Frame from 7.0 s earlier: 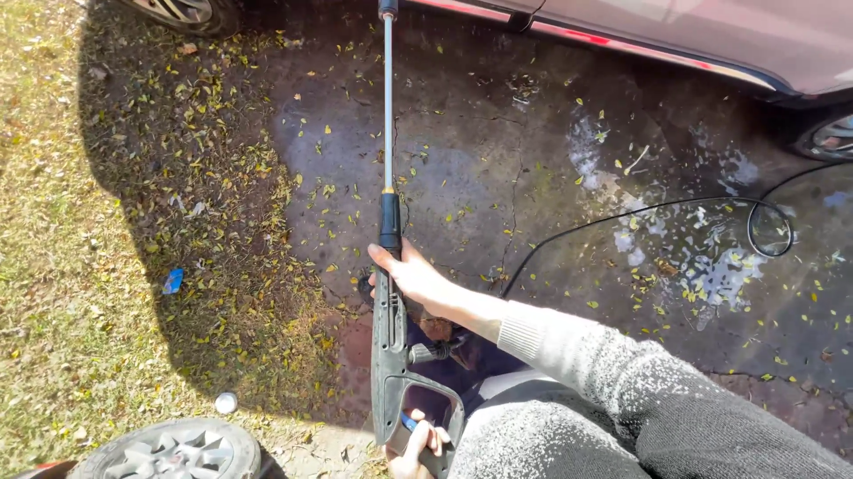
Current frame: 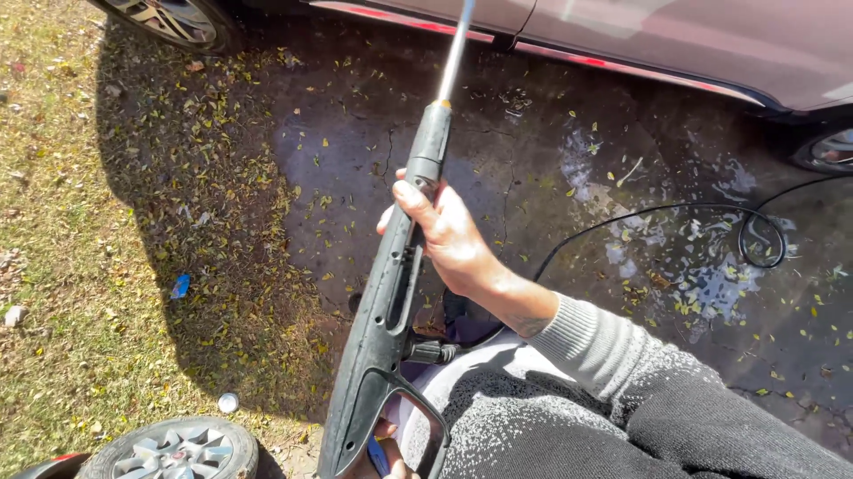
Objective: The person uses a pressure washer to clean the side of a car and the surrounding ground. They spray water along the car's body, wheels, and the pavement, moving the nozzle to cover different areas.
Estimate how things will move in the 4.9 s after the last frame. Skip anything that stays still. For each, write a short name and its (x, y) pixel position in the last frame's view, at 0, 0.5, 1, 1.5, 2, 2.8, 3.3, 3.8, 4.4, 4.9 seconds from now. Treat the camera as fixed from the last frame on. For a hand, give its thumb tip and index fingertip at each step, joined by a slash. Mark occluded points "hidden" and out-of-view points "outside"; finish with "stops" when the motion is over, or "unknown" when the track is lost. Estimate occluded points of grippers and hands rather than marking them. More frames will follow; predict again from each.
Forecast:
black pressure washer gun with metal lance: (399, 259) (321, 268) (368, 263) (236, 230) (202, 201) (188, 111) (132, 92) (104, 76) outside outside
right hand: (404, 189)/(398, 178) (302, 187)/(304, 168) (352, 162)/(350, 133) (155, 104)/(175, 81) (160, 59)/(195, 32) outside outside outside outside unknown

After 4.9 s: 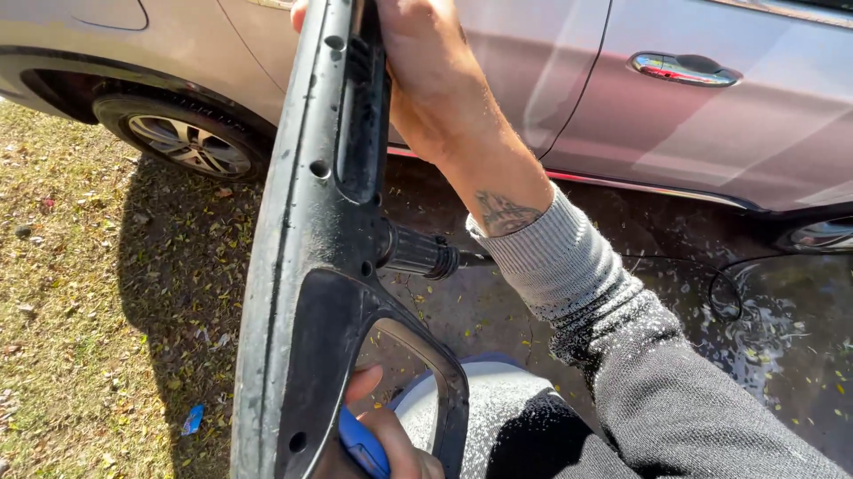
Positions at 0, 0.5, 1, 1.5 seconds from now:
black pressure washer gun with metal lance: (320, 180) (336, 175) (263, 193) (269, 192)
left hand: (363, 408)/(355, 363) (420, 412)/(336, 299) (377, 52)/(335, 42) (340, 75)/(308, 64)
right hand: outside outside outside/(222, 26) (238, 2)/(237, 46)

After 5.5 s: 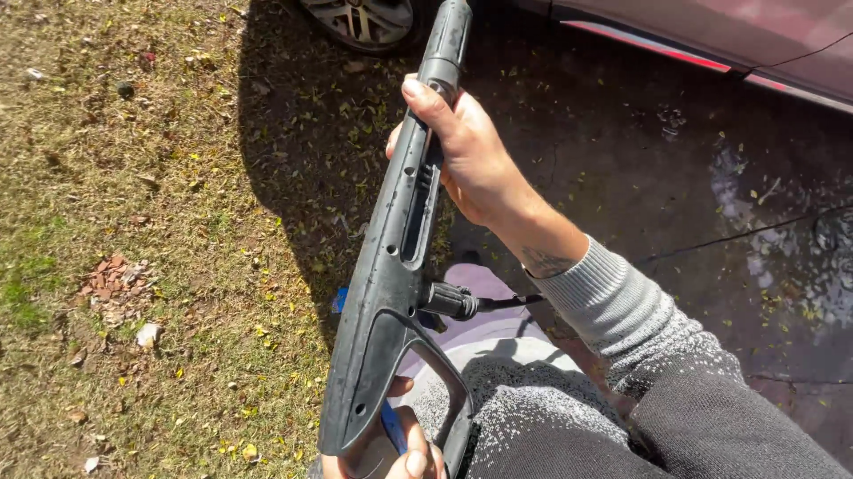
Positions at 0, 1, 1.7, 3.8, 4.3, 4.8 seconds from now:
black pressure washer gun with metal lance: (404, 220) (432, 232) (422, 234) hidden hidden (435, 256)
left hand: (427, 442)/(397, 372) (428, 435)/(420, 377) (443, 425)/(418, 378) unknown
right hand: (412, 84)/(414, 105) (441, 120)/(427, 108) (430, 129)/(421, 120) unknown

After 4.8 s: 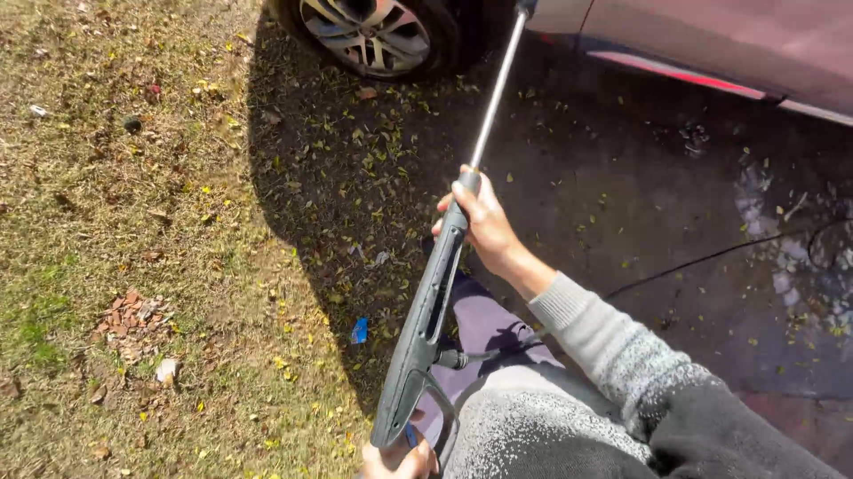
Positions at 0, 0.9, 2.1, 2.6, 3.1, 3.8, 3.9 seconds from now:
black pressure washer gun with metal lance: (437, 279) (496, 322) hidden hidden (445, 289) (419, 281) (425, 279)
black pressure washer hose: (693, 262) (693, 262) (693, 262) (684, 351) (644, 334) (655, 306) (649, 297)
right hand: (458, 184)/(458, 166) (489, 282)/(502, 258) (525, 419)/(527, 358) (488, 457)/(499, 432) (474, 409)/(485, 360) (429, 379)/(421, 332) (458, 375)/(435, 323)

